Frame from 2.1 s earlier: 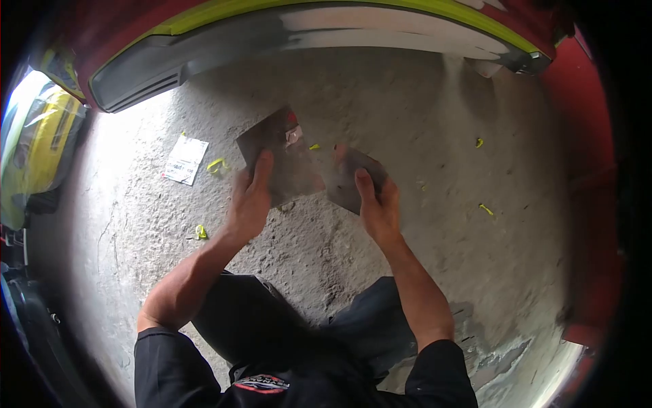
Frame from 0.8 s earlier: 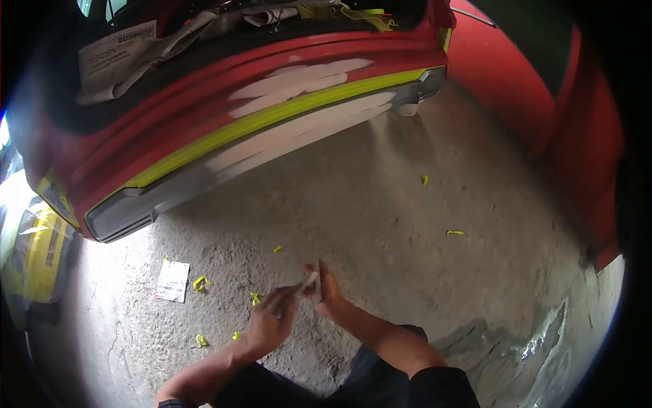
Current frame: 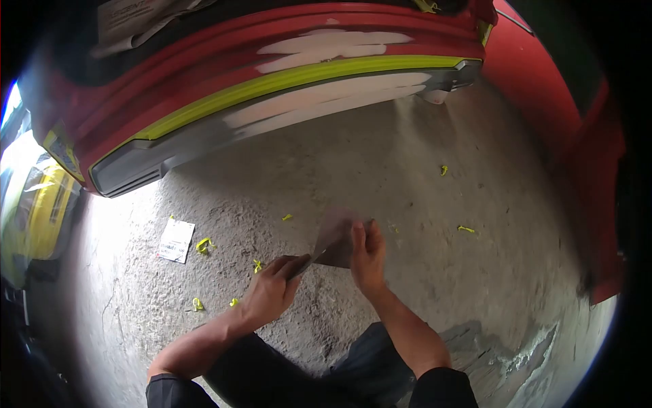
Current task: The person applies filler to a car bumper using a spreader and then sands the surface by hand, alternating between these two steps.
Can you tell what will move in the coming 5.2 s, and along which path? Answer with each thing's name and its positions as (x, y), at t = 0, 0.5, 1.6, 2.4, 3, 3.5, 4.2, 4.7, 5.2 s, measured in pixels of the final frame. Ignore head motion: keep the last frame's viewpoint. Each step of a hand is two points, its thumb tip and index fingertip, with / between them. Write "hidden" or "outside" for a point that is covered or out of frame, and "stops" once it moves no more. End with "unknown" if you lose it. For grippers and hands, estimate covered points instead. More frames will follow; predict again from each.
metal spreader plate with red and pink filler dabs: (308, 263) (259, 225) (267, 235) (267, 223) (350, 237) (403, 217) (463, 199) (453, 179) (464, 203)
plain metal filler spreader: (338, 239) (340, 238) (317, 244) (325, 252) (382, 215) (425, 215) (484, 224) (488, 260) (492, 252)
left hand: (299, 269)/(303, 256) (244, 223)/(257, 225) (265, 238)/(256, 228) (263, 233)/(267, 230) (342, 235)/(351, 229) (403, 216)/(398, 208) (459, 193)/(456, 197) (452, 177)/(448, 187) (466, 196)/(459, 193)
right hand: (354, 226)/(353, 234) (342, 234)/(343, 238) (328, 253)/(325, 247) (335, 227)/(317, 233) (372, 229)/(364, 226) (434, 219)/(416, 219) (493, 235)/(488, 232) (490, 278)/(495, 269) (488, 263)/(495, 245)

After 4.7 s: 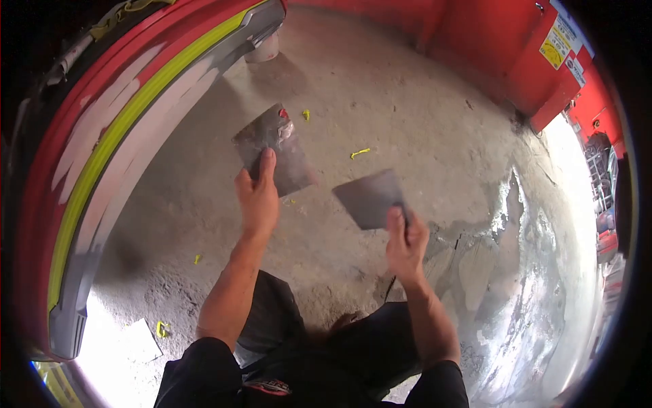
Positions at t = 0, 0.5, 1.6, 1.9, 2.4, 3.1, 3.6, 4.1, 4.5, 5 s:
metal spreader plate with red and pink filler dabs: (273, 151) (294, 172) (314, 156) (311, 157) (315, 171) (301, 159) (342, 191) (340, 192) (352, 204) (351, 206)
plain metal filler spreader: (371, 200) (357, 205) (390, 198) (362, 174) (352, 181) (370, 205) (405, 192) (432, 196) (429, 189) (425, 188)
left hand: (267, 153)/(276, 160) (288, 166)/(284, 164) (305, 166)/(310, 164) (310, 169)/(320, 173) (304, 175)/(311, 198) (279, 156)/(296, 147) (328, 177)/(359, 178) (337, 182)/(343, 192) (350, 197)/(345, 212) (349, 198)/(344, 211)
right hand: (386, 217)/(386, 203) (362, 217)/(354, 197) (388, 205)/(384, 177) (348, 193)/(347, 156) (353, 206)/(334, 166) (371, 216)/(366, 189) (422, 184)/(418, 176) (430, 219)/(413, 188) (424, 210)/(408, 183) (424, 213)/(402, 194)

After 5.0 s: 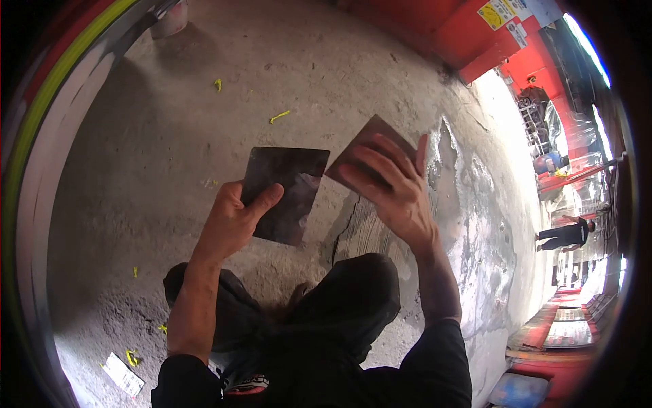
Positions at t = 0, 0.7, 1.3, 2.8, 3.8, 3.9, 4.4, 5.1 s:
metal spreader plate with red and pink filler dabs: (284, 194) (252, 158) (249, 164) (258, 163) (244, 169) (259, 173) (260, 168) (272, 174)
plain metal filler spreader: (372, 160) (355, 181) (316, 193) (293, 223) (327, 232) (316, 211) (340, 192) (322, 197)
left hand: (281, 186)/(277, 200) (245, 162)/(251, 158) (246, 161)/(261, 165) (258, 167)/(261, 179) (224, 162)/(252, 162) (253, 171)/(267, 166) (259, 174)/(261, 193) (272, 176)/(268, 193)
right hand: (372, 187)/(345, 170) (348, 195)/(335, 172) (322, 203)/(297, 178) (305, 229)/(284, 211) (332, 248)/(317, 207) (316, 228)/(307, 190) (338, 216)/(324, 184) (322, 209)/(310, 188)

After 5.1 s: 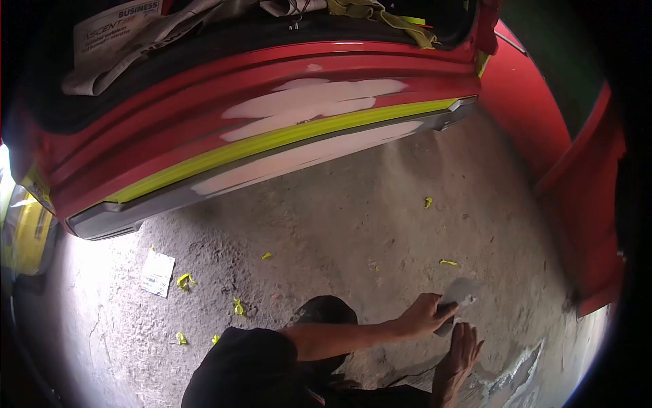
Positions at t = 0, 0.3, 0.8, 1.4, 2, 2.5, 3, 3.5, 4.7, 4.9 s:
metal spreader plate with red and pink filler dabs: (454, 305) (452, 292) (461, 303) (458, 298) (452, 281) (448, 279) (449, 282) (451, 283) (444, 273) (454, 287)
plain metal filler spreader: (461, 337) (433, 350) (472, 353) (475, 347) (473, 337) (467, 326) (461, 325) (470, 325) (459, 338) (466, 329)
left hand: (456, 306)/(442, 312) (453, 291)/(439, 305) (459, 308)/(451, 315) (459, 300)/(460, 303) (452, 286)/(453, 287) (451, 287)/(447, 285) (452, 282)/(447, 277) (454, 290)/(451, 289) (448, 271)/(448, 273) (457, 287)/(456, 284)
right hand: (456, 343)/(461, 327) (433, 356)/(431, 341) (464, 354)/(472, 333) (470, 354)/(481, 334) (459, 344)/(470, 324) (448, 340)/(456, 317) (455, 334)/(467, 310) (450, 336)/(463, 314) (454, 349)/(455, 328) (461, 342)/(474, 314)

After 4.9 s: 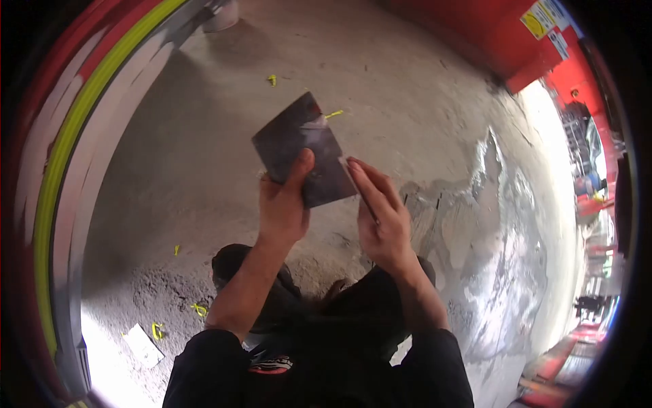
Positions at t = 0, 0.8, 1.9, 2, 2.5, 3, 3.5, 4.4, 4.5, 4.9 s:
metal spreader plate with red and pink filler dabs: (305, 152) (306, 154) (288, 148) (268, 145) (298, 153) (279, 154) (280, 152) (281, 148) (282, 150) (267, 145)
plain metal filler spreader: (363, 191) (376, 180) (370, 187) (354, 203) (34, 210) (17, 164) (11, 153) (302, 59) (301, 24) hidden
left hand: (306, 152)/(307, 146) (316, 160)/(315, 164) (301, 156)/(299, 162) (275, 149)/(277, 147) (295, 152)/(296, 154) (285, 161)/(288, 161) (268, 144)/(274, 143) (279, 146)/(286, 143) (278, 144)/(285, 141) (264, 141)/(272, 136)
right hand: (372, 206)/(356, 168) (366, 199)/(353, 168) (368, 214)/(353, 183) (354, 224)/(332, 203) (33, 172)/(30, 168) (18, 130)/(15, 133) unknown

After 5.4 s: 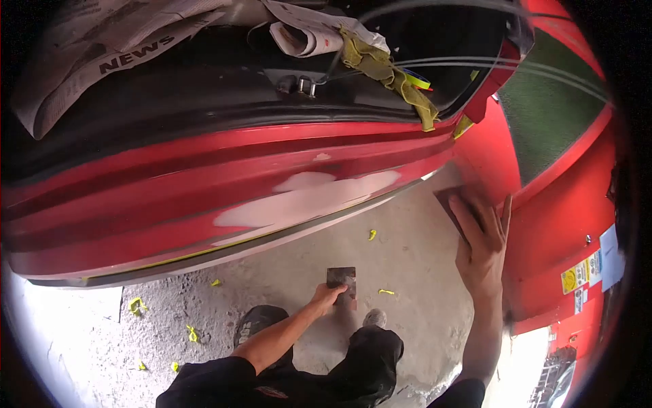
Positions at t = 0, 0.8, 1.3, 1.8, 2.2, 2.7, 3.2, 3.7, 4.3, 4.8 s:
metal spreader plate with red and pink filler dabs: (342, 288) (347, 269) (372, 272) (420, 247) (382, 246) (395, 258) (416, 251) (438, 244) (445, 223) (418, 223)
plain metal filler spreader: (467, 212) (381, 241) (419, 214) (461, 230) (430, 216) (431, 220) (439, 225) (450, 219) (450, 205) (450, 179)
left hand: (348, 285)/(342, 286) (355, 266)/(343, 266) (380, 275)/(371, 272) (422, 250)/(419, 245) (389, 247)/(377, 253) (398, 255)/(392, 255) (420, 250)/(413, 246) (441, 246)/(435, 244) (448, 225)/(443, 225) (422, 224)/(416, 223)
right hand: (471, 227)/(457, 203) (381, 243)/(376, 239) (420, 218)/(416, 209) (461, 235)/(459, 223) (433, 220)/(429, 213) (432, 219)/(431, 223) (440, 227)/(438, 225) (449, 226)/(449, 224) (450, 215)/(451, 213) (451, 184)/(450, 181)

